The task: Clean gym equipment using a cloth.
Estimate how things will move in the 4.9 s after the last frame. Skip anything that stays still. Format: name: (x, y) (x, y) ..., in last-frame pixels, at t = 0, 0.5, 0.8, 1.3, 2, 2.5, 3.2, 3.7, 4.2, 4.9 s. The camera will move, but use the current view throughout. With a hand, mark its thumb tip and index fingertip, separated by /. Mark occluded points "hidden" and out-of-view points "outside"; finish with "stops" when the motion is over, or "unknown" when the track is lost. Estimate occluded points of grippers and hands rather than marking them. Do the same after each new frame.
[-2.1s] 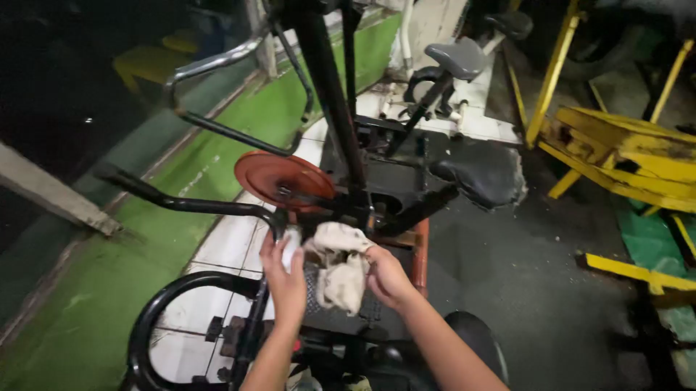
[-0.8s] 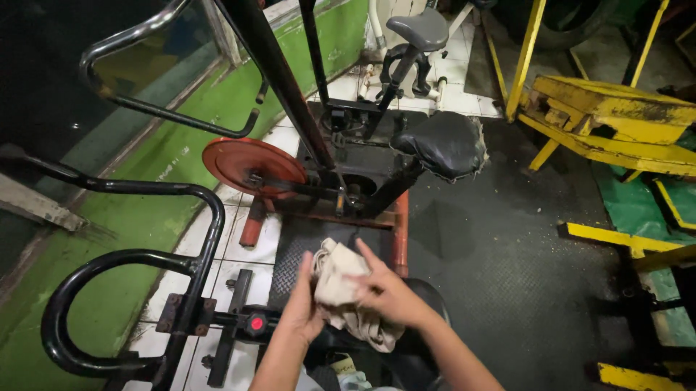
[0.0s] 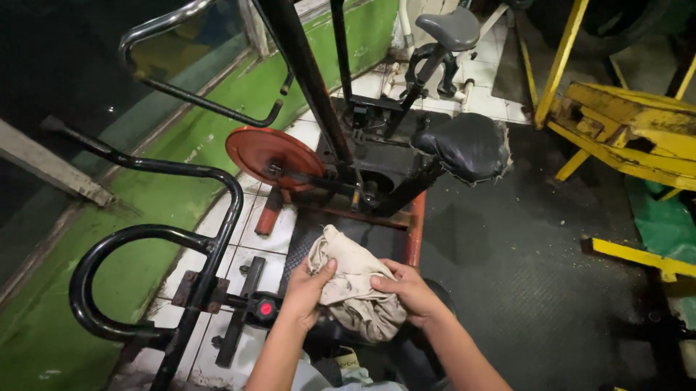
beige cleaning cloth: (355, 285) (360, 265) (359, 284) (285, 265) (248, 213) (249, 199) (248, 214) (267, 243) (189, 238) (199, 250)
left hand: (336, 261)/(334, 246) (353, 270)/(326, 243) (362, 282)/(357, 265) (279, 275)/(297, 280) (244, 261)/(220, 260) (241, 261)/(218, 263) (239, 265)/(224, 266) (241, 272)/(222, 270) (239, 276)/(225, 274) (236, 274)/(225, 272)
right hand: (372, 280)/(363, 266) (367, 283)/(369, 249) (376, 273)/(361, 254) (289, 283)/(277, 258) (240, 201)/(237, 204) (239, 194)/(241, 187) (248, 196)/(241, 201) (267, 242)/(269, 224) (177, 253)/(175, 216) (207, 261)/(193, 226)

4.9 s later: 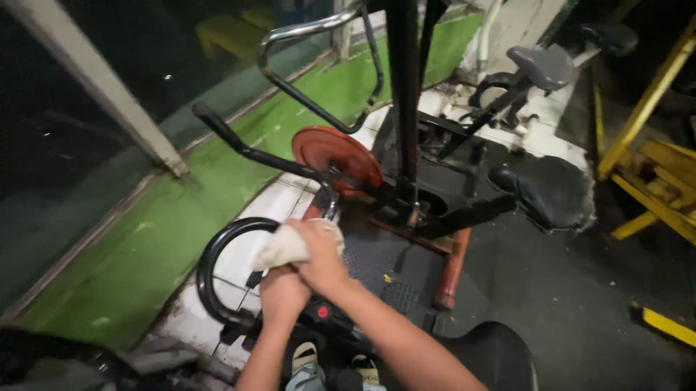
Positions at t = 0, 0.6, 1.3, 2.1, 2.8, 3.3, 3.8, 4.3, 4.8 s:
beige cleaning cloth: (291, 244) (279, 242) (227, 280) (255, 245) (223, 265) (221, 285) (137, 323) (302, 276) (307, 272)
left hand: (309, 272)/(298, 268) (267, 305)/(207, 263) (204, 270)/(142, 267) (258, 228)/(248, 209) (213, 245)/(218, 244) (211, 288)/(191, 291) (135, 352)/(122, 330) (322, 296)/(288, 261) (306, 283)/(293, 257)
right hand: (294, 256)/(292, 220) (277, 246)/(289, 210) (261, 245)/(266, 207) (280, 242)/(284, 219) (274, 244)/(272, 218) (276, 249)/(275, 221) (280, 254)/(280, 221) (368, 242)/(365, 233) (358, 279)/(354, 272)

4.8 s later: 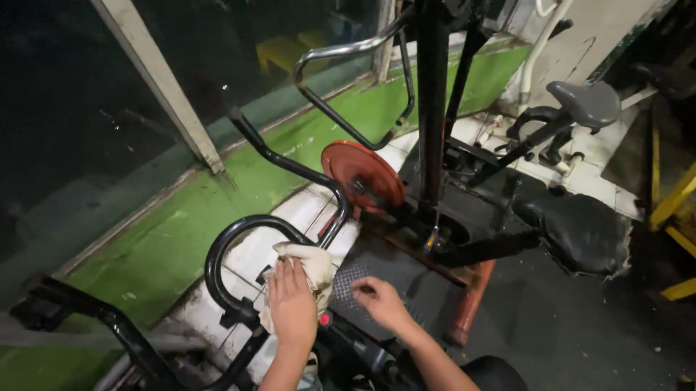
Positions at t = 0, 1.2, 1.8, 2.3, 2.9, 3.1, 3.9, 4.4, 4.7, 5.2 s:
beige cleaning cloth: (304, 277) (317, 280) (289, 300) (333, 308) (393, 319) (413, 330) (630, 364) (633, 375) (631, 374) (611, 366)
left hand: (302, 287)/(293, 260) (231, 298)/(197, 280) (202, 296)/(203, 286) (212, 328)/(211, 314) (209, 320)/(199, 309) (280, 308)/(268, 298) (492, 328)/(467, 310) (489, 315)/(467, 310) (489, 318)/(468, 312) (501, 326)/(478, 315)
right hand: (355, 292)/(353, 285) (306, 292)/(325, 266) (265, 274)/(273, 266) (288, 292)/(291, 291) (403, 294)/(391, 293) (444, 317)/(418, 314) (649, 375)/(629, 335) (654, 385)/(630, 353) (652, 381)/(624, 353) (629, 372)/(603, 346)

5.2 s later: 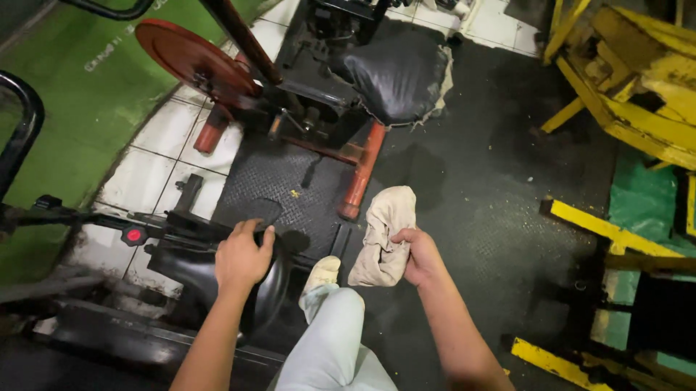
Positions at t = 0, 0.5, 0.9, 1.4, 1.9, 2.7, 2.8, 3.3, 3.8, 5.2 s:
beige cleaning cloth: (384, 237) (314, 226) (224, 206) (135, 182) (69, 78) outside outside outside outside outside
left hand: (271, 229)/(259, 222) (190, 264)/(129, 277) (190, 282)/(124, 301) (150, 286)/(111, 286) (130, 300)/(107, 309) outside outside outside outside outside
right hand: (395, 238)/(384, 219) (321, 221)/(309, 207) (220, 200)/(205, 182) (116, 161)/(120, 174) (54, 63)/(54, 76) outside outside outside outside outside

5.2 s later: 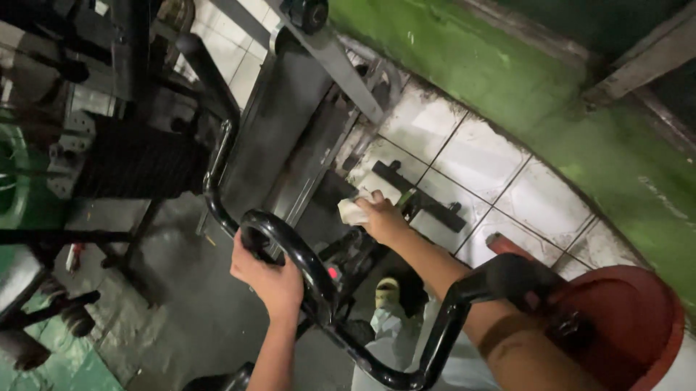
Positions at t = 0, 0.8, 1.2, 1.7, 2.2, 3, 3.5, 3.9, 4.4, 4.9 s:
beige cleaning cloth: (357, 210) (375, 204) (373, 201) (366, 203) (361, 199) (408, 228) (400, 195) (399, 242) (307, 317) outside
left hand: (289, 240)/(242, 228) (283, 245)/(236, 226) (286, 246)/(238, 226) (284, 245)/(237, 225) (284, 246)/(237, 224) (282, 242)/(236, 224) (279, 240)/(232, 218) (283, 244)/(228, 228) outside/(217, 381) outside
right hand: (363, 223)/(355, 202) (362, 214)/(386, 188) (357, 201)/(382, 188) (366, 211)/(361, 191) (365, 207)/(361, 184) (398, 211)/(402, 196) (397, 217)/(403, 209) (399, 254)/(405, 248) (311, 318)/(317, 283) outside/(225, 376)

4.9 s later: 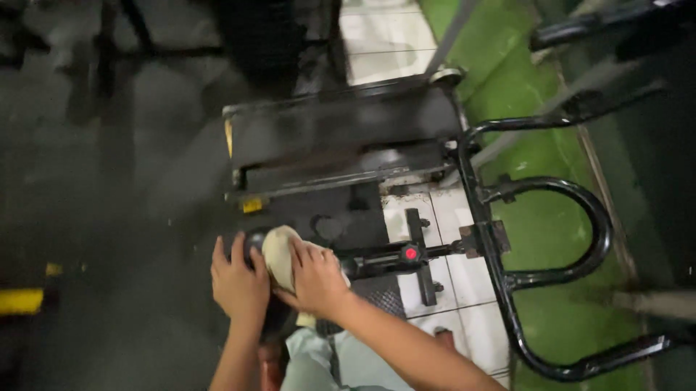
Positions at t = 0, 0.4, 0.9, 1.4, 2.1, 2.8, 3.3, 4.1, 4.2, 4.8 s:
beige cleaning cloth: (288, 263) (336, 257) (328, 255) (299, 243) (289, 239) (279, 250) (260, 262) (261, 264) (257, 262) (234, 267)
left hand: (253, 249)/(242, 234) (273, 237)/(251, 235) (246, 236)/(250, 240) (256, 239)/(250, 214) (259, 225)/(272, 202) (258, 233)/(268, 218) (257, 232)/(272, 217) (262, 230)/(282, 227) (262, 228)/(281, 226) (265, 239)/(287, 233)
right hand: (277, 293)/(293, 241) (310, 256)/(329, 251) (313, 267)/(327, 230) (274, 241)/(303, 232) (263, 240)/(293, 235) (252, 247)/(281, 240) (207, 258)/(263, 247) (206, 252)/(268, 244) (205, 247)/(261, 243) (236, 246)/(253, 251)

